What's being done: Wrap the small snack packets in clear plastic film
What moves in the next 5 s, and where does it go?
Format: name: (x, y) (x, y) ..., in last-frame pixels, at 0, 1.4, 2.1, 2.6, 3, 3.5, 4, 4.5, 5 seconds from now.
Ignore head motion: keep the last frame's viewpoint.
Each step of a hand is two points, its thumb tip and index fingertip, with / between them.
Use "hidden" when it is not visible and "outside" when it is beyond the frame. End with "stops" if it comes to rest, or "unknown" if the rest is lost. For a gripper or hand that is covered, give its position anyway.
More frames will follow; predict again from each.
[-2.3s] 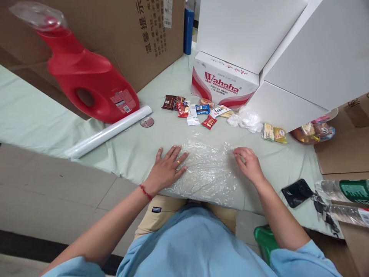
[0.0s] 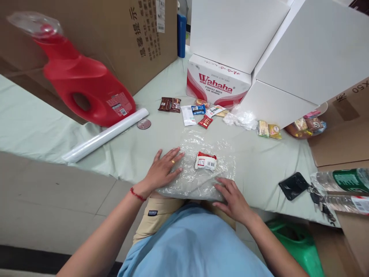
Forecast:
clear plastic film sheet: (203, 165) (204, 154) (207, 160) (208, 162) (216, 160) (213, 160) (199, 157) (218, 155) (276, 123)
red and white snack packet: (206, 162) (208, 160) (206, 161) (207, 161) (210, 158) (206, 158) (199, 157) (218, 155) (276, 123)
left hand: (181, 168)/(185, 154) (205, 178)/(216, 167) (197, 172)/(206, 170) (197, 157)/(190, 151) (209, 161)/(212, 160) (211, 174)/(216, 164) (206, 196)/(213, 187) (189, 173)/(193, 172) (187, 172)/(190, 170)
right hand: (215, 202)/(213, 186) (209, 145)/(210, 135) (211, 172)/(201, 166) (208, 171)/(198, 166) (212, 177)/(200, 168) (226, 163)/(225, 164) (195, 157)/(198, 154) (221, 158)/(219, 156) (273, 129)/(279, 128)

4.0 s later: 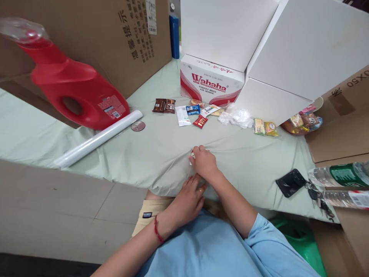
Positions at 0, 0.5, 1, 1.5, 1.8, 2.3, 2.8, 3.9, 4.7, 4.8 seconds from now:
clear plastic film sheet: (193, 157) (212, 155) (271, 121) (267, 122) stops
red and white snack packet: (193, 157) (212, 155) (271, 121) (267, 123) stops
clear plastic film sheet: (224, 118) (224, 118) (224, 118) (224, 118) (225, 118) (214, 138) (204, 166) (202, 178) (186, 162) (189, 163)
left hand: (202, 196)/(208, 187) (184, 173)/(188, 173) (182, 172)/(185, 170) (181, 172)/(185, 170) (181, 172)/(185, 170) (181, 172)/(185, 169) (198, 170)/(197, 172) (182, 169)/(180, 168) (169, 164)/(166, 169) (171, 167)/(168, 170)
right hand: (190, 157)/(193, 154) (216, 157)/(215, 155) (269, 127)/(275, 124) unknown

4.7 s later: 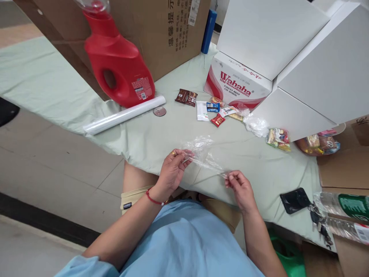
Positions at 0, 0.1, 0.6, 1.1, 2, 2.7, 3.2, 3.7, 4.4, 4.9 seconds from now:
clear plastic film sheet: (203, 155) (205, 156) (200, 168) (207, 171) (214, 178) (220, 173) (209, 160) (210, 166) (216, 170) (215, 165)
left hand: (188, 154)/(183, 157) (188, 157)/(185, 159) (187, 174)/(194, 179) (189, 172)/(197, 174) (172, 160)/(174, 155) (199, 144)/(195, 152) (178, 139)/(188, 142) (190, 146)/(191, 140) (196, 165)/(198, 150) (197, 170)/(198, 151)
right hand: (231, 175)/(230, 176) (228, 177)/(227, 174) (210, 165)/(209, 155) (223, 166)/(223, 168) (241, 168)/(239, 170) (252, 171)/(247, 166) (237, 162)/(237, 161) (233, 166)/(233, 159) (233, 150)/(230, 150) (221, 140)/(222, 141)

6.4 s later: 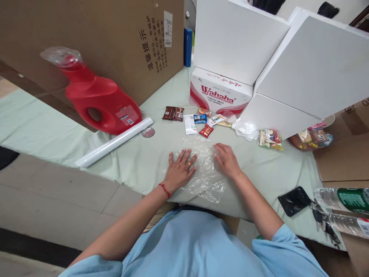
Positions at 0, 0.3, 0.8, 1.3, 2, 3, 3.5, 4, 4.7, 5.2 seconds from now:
plain white snack packet: (190, 124) (190, 124) (188, 123) (194, 123) (221, 114) (244, 160) (224, 158) (203, 163) (200, 162) (201, 160)
white snack packet with barcode: (216, 120) (216, 120) (216, 120) (216, 120) (220, 116) (243, 163) (223, 160) (203, 165) stops
left hand: (195, 167)/(198, 156) (189, 168)/(190, 155) (190, 169)/(190, 155) (189, 169)/(189, 155) (189, 168)/(189, 155) (190, 167)/(189, 155) (193, 170)/(190, 158) (183, 172)/(186, 161) unknown
right hand: (218, 153)/(214, 146) (223, 161)/(219, 156) (186, 127)/(195, 125) (201, 129)/(202, 121) (222, 121)/(222, 115) (247, 169)/(250, 162) (228, 167)/(228, 158) (210, 171)/(207, 159) (207, 169)/(204, 159) (207, 167)/(207, 159)

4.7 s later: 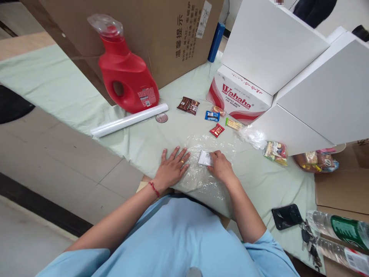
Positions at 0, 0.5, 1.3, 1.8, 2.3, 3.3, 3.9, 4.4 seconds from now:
plain white snack packet: (205, 158) (206, 156) (228, 161) (211, 161) (202, 157) (249, 155) (227, 119) (229, 121)
right hand: (210, 166)/(210, 156) (210, 165)/(212, 157) (226, 168)/(230, 158) (214, 168)/(215, 159) (206, 164)/(206, 154) (247, 159)/(254, 155) (229, 126)/(228, 115) (221, 140)/(219, 134)

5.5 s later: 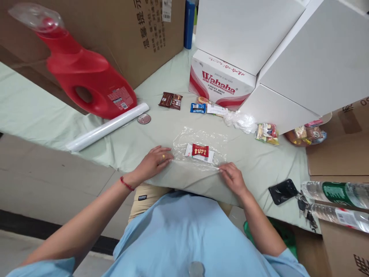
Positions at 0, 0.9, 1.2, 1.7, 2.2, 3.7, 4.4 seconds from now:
clear plastic film sheet: (198, 150) (198, 146) (199, 146) (199, 146) (200, 146) (205, 153) (208, 156)
white snack packet with barcode: (199, 155) (199, 154) (203, 156) stops
left hand: (170, 159)/(174, 161) (187, 166)/(194, 165) (196, 161)/(200, 153) (199, 155)/(200, 149) (201, 154)/(203, 149) (203, 157)/(206, 154) (200, 166)/(205, 154)
right hand: (221, 170)/(216, 169) (201, 149)/(199, 150) (203, 147)/(200, 150) (206, 138)/(205, 136) (204, 138)/(205, 139) (204, 163)/(199, 161) (220, 155)/(221, 158)

